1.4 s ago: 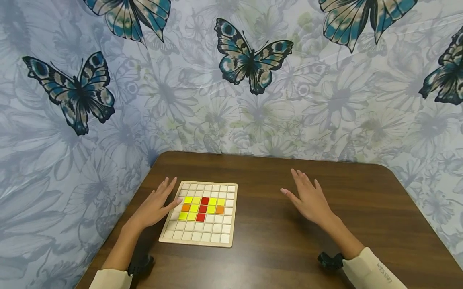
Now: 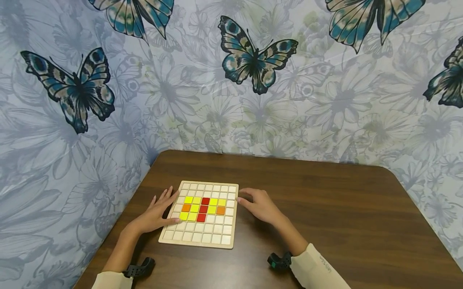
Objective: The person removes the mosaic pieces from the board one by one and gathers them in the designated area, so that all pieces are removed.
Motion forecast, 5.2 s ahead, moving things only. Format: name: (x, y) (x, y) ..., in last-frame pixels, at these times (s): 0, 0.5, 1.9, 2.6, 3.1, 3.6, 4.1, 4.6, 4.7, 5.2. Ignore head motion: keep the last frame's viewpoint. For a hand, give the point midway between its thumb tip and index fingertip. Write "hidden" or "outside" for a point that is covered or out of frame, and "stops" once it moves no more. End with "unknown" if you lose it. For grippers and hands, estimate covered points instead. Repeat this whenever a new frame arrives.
yellow square mosaic tile: (222, 202) (222, 202) (222, 202) (222, 202) (221, 203) (221, 203) (225, 201) (235, 194) (237, 193) (248, 188)
right hand: (232, 195) (224, 197) (220, 201) (220, 202) (219, 200) (217, 200) (221, 197) (231, 191) (233, 189) (244, 185)

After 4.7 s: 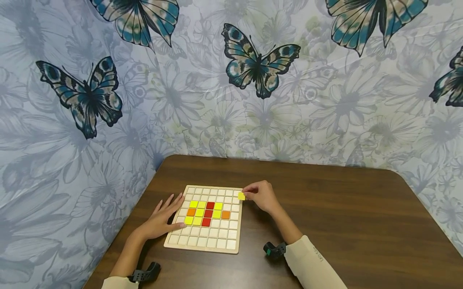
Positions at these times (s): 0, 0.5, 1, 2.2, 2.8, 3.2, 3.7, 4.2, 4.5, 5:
yellow square mosaic tile: (242, 196) (252, 191) (260, 191) stops
right hand: (238, 193) (248, 188) (256, 189) (259, 191) (258, 191) (257, 191) (253, 188) (245, 189) (239, 194) (230, 201)

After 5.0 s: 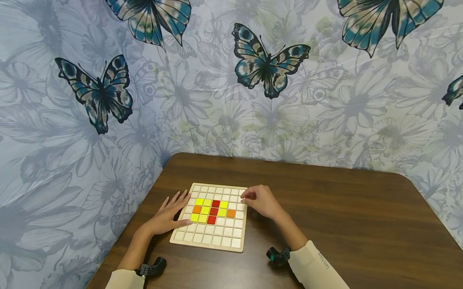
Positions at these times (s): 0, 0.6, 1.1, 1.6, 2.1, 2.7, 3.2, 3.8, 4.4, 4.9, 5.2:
orange square mosaic tile: (231, 214) (231, 214) (231, 214) (231, 214) (231, 213) (230, 213) (231, 213) (235, 208) (241, 201) (248, 196) (252, 193)
right hand: (236, 200) (231, 205) (228, 212) (227, 213) (228, 212) (226, 211) (227, 209) (230, 205) (237, 198) (244, 193) (248, 190)

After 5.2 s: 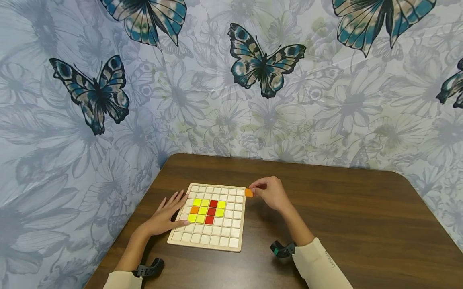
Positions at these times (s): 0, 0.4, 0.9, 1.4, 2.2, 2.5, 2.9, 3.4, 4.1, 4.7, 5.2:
orange square mosaic tile: (249, 193) (252, 191) (257, 188) (263, 186) (270, 189) (272, 191) (272, 194) stops
right hand: (245, 189) (247, 188) (252, 185) (259, 183) (267, 186) (269, 188) (269, 190) (267, 190) (259, 185) (235, 198) (221, 203)

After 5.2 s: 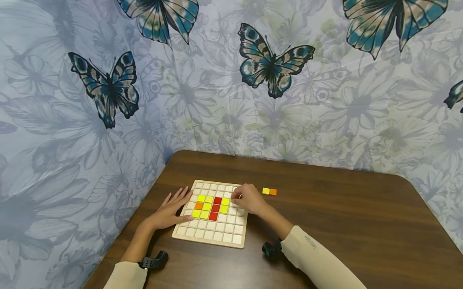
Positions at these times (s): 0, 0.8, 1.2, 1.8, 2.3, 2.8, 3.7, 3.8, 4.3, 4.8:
yellow square mosaic tile: (226, 201) (226, 201) (225, 202) (228, 202) (238, 200) (250, 195) (266, 188) (268, 187) (275, 186) (280, 187)
right hand: (226, 200) (222, 201) (221, 199) (223, 198) (232, 197) (245, 192) (262, 185) (264, 185) (271, 184) (276, 185)

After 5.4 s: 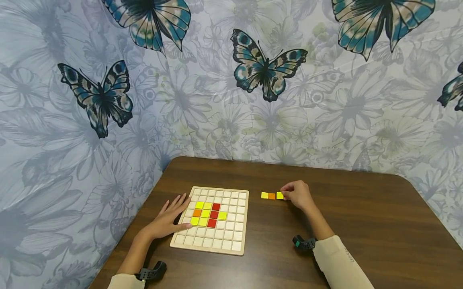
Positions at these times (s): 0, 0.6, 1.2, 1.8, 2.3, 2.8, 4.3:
right hand: (276, 192) (275, 193) (274, 194) (272, 189) (261, 190) (246, 197) (218, 215)

